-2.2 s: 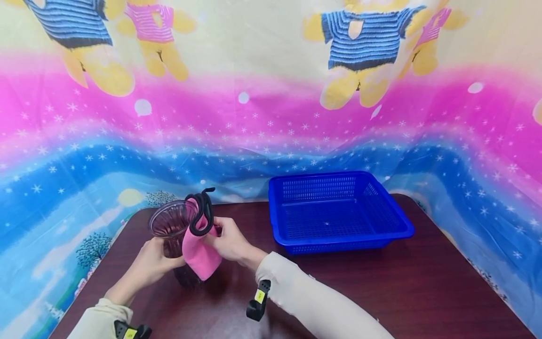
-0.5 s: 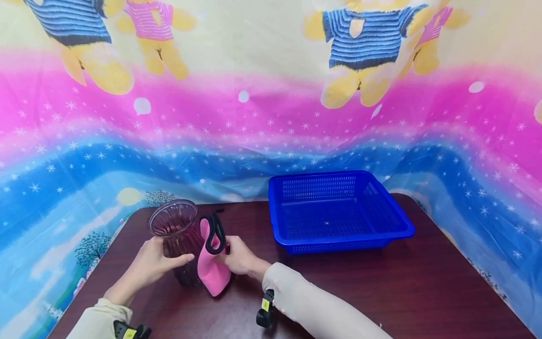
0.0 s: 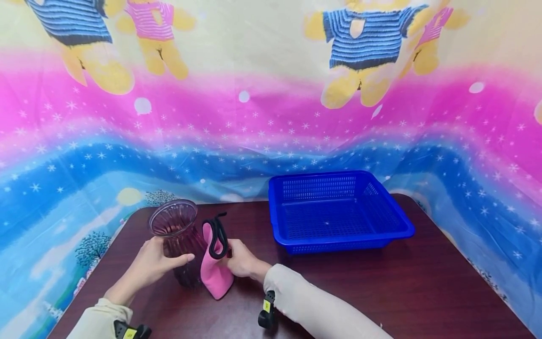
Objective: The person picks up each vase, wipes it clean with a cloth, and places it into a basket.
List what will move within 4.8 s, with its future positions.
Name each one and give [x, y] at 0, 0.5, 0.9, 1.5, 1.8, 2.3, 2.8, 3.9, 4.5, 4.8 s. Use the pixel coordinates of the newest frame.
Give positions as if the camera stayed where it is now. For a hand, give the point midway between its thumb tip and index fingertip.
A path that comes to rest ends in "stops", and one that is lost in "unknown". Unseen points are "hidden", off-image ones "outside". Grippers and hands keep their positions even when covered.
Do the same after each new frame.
pink cloth with black trim: [216, 261] [217, 261] [217, 261] [216, 260] [216, 259] [212, 254] [209, 248] [201, 240] [203, 244] [205, 246]
right hand: [217, 260] [219, 262] [219, 262] [219, 259] [217, 258] [212, 252] [206, 243] [199, 234] [202, 237] [205, 241]

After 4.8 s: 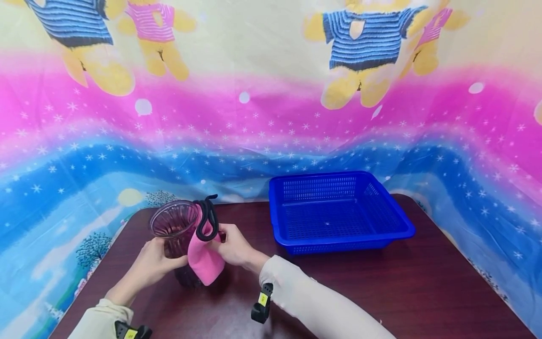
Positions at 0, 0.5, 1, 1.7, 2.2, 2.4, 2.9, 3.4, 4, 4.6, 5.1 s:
pink cloth with black trim: [206, 247] [210, 252] [214, 257] [217, 262] [218, 261] [218, 262] [217, 262] [216, 262] [214, 259] [210, 253] [206, 247]
right hand: [205, 242] [210, 248] [215, 255] [220, 260] [221, 261] [221, 261] [219, 260] [217, 259] [212, 254] [208, 248] [205, 243]

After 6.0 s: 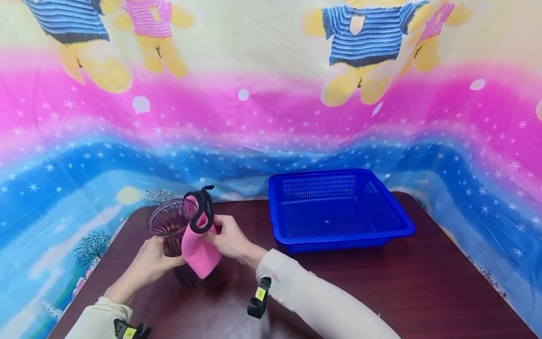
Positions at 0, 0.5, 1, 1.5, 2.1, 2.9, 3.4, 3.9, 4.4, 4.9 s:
pink cloth with black trim: [200, 237] [200, 239] [203, 242] [208, 248] [213, 254] [217, 259] [217, 260] [216, 261] [213, 259] [210, 253]
right hand: [199, 233] [200, 233] [202, 237] [207, 245] [213, 252] [218, 258] [220, 260] [217, 258] [211, 253] [207, 247]

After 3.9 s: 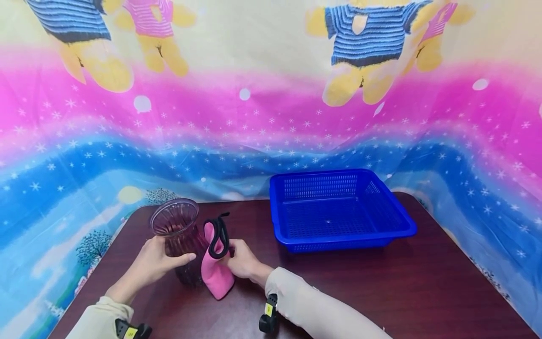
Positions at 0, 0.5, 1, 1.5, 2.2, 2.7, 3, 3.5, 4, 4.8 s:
pink cloth with black trim: [217, 261] [214, 259] [211, 252] [207, 247] [202, 242] [200, 240] [201, 239] [202, 241] [205, 245] [211, 253]
right hand: [218, 258] [212, 253] [208, 246] [204, 242] [200, 235] [199, 232] [199, 233] [201, 235] [203, 240] [209, 249]

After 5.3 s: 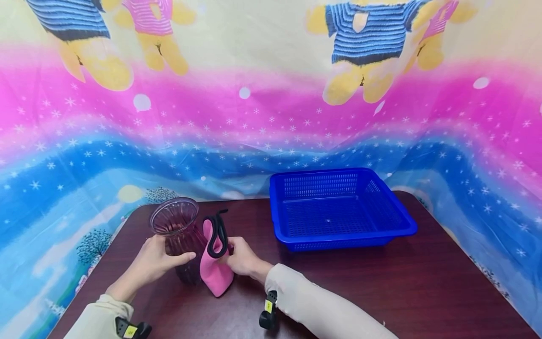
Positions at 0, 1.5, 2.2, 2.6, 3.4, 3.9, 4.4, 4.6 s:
pink cloth with black trim: [216, 258] [218, 260] [215, 258] [211, 251] [202, 239] [204, 240] [208, 246] [211, 250]
right hand: [219, 258] [221, 262] [215, 256] [210, 248] [202, 234] [204, 236] [210, 244] [212, 247]

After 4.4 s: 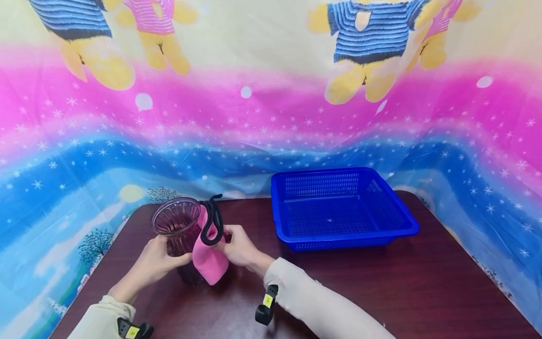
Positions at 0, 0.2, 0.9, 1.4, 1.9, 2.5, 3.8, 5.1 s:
pink cloth with black trim: [210, 246] [213, 249] [219, 258] [219, 258] [219, 258] [221, 259] [209, 244] [212, 247]
right hand: [211, 243] [213, 246] [222, 257] [224, 257] [224, 258] [225, 258] [209, 240] [215, 247]

